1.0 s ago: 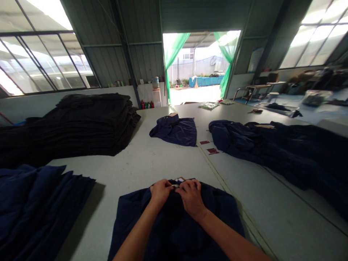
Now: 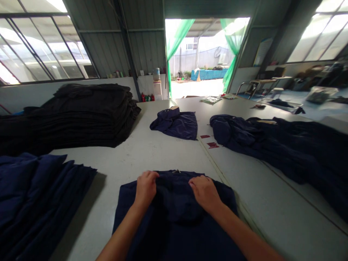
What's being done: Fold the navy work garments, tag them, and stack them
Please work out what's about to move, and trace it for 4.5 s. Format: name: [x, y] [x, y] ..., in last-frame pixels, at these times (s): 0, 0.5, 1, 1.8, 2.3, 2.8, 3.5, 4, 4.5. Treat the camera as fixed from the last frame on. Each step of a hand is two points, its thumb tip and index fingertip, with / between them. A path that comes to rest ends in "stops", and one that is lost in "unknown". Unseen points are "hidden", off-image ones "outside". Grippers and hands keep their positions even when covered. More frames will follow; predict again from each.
navy hooded jacket with hang tag: [175, 221] [178, 244] [178, 244] [178, 244] [178, 244] outside [180, 235] [174, 218] [177, 229]
left hand: [154, 179]/[159, 177] [164, 198]/[161, 183] outside/[154, 233] outside outside unknown
right hand: [191, 183]/[188, 183] [181, 197]/[182, 181] [203, 255]/[194, 232] outside/[218, 255] outside outside [216, 194]/[205, 192] [199, 187]/[191, 183] [197, 207]/[190, 201]

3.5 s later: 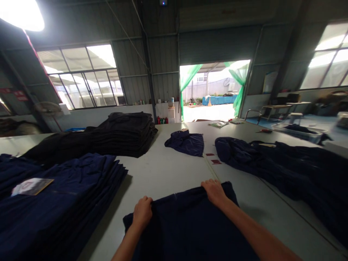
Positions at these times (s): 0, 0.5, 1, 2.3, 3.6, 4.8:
navy hooded jacket with hang tag: [185, 226] [182, 219] [183, 225] [181, 235] [172, 238] [144, 222]
left hand: [149, 205]/[153, 205] [152, 205]/[158, 197] [162, 219]/[164, 210] [174, 252]/[169, 247] [155, 245]/[162, 226] [145, 241]/[145, 223]
right hand: [209, 188]/[203, 188] [201, 190]/[195, 188] [198, 202]/[193, 199] outside outside/[188, 244] outside/[153, 247]

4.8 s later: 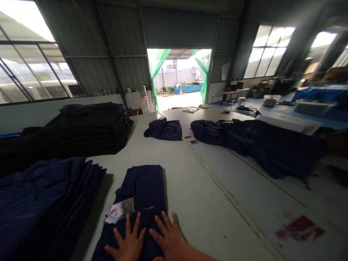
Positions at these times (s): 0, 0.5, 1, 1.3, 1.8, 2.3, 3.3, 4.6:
navy hooded jacket with hang tag: [136, 214] [136, 185] stops
navy hooded jacket with hang tag: [207, 133] [207, 133] [207, 133] [207, 133] [207, 133] [210, 135] [212, 143] [234, 179]
left hand: [141, 230]/[138, 214] [192, 214]/[186, 201] [251, 187]/[241, 178] [280, 173]/[271, 165] [277, 168]/[269, 162] [246, 152]/[241, 146] [249, 173]/[248, 173] [240, 184]/[235, 174]
right hand: outside/[151, 230] [208, 220]/[201, 200] [265, 184]/[256, 171] [281, 169]/[269, 160] [277, 166]/[267, 158] [252, 152]/[246, 145] [246, 154]/[239, 145] [272, 176]/[263, 172]

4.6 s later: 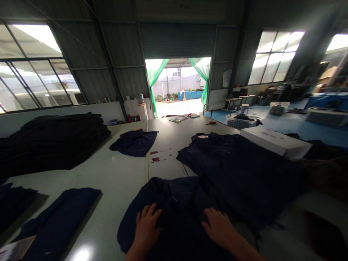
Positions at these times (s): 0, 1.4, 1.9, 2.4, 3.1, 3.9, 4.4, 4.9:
navy hooded jacket with hang tag: [174, 216] [154, 247] [148, 237] [139, 211] [145, 223] [144, 229] [140, 229] [145, 221]
left hand: [159, 231]/[164, 213] outside/[114, 236] [117, 220]/[127, 205] [96, 213]/[104, 217] unknown
right hand: [205, 224]/[202, 213] [170, 230]/[176, 196] unknown

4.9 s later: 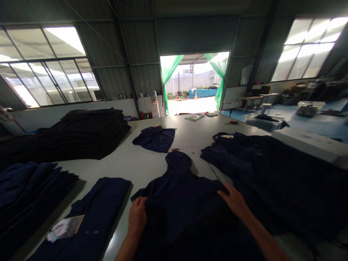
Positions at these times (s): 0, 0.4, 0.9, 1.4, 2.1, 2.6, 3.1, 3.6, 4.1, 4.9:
navy hooded jacket with hang tag: [182, 216] [179, 212] [177, 206] [177, 206] [187, 215] [190, 223] [178, 228] [174, 221] [174, 214] [172, 210]
left hand: [142, 206]/[148, 199] [147, 190]/[148, 189] [164, 210]/[163, 197] [215, 223]/[215, 204] [235, 234]/[229, 209] [258, 225]/[228, 193] unknown

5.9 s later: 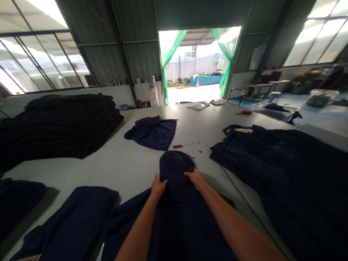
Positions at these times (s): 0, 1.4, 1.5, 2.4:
navy hooded jacket with hang tag: [177, 219] [175, 256] [175, 256] [175, 250]
left hand: [165, 179]/[161, 173] [141, 260]/[150, 247] outside/[153, 251] [141, 249]/[146, 242]

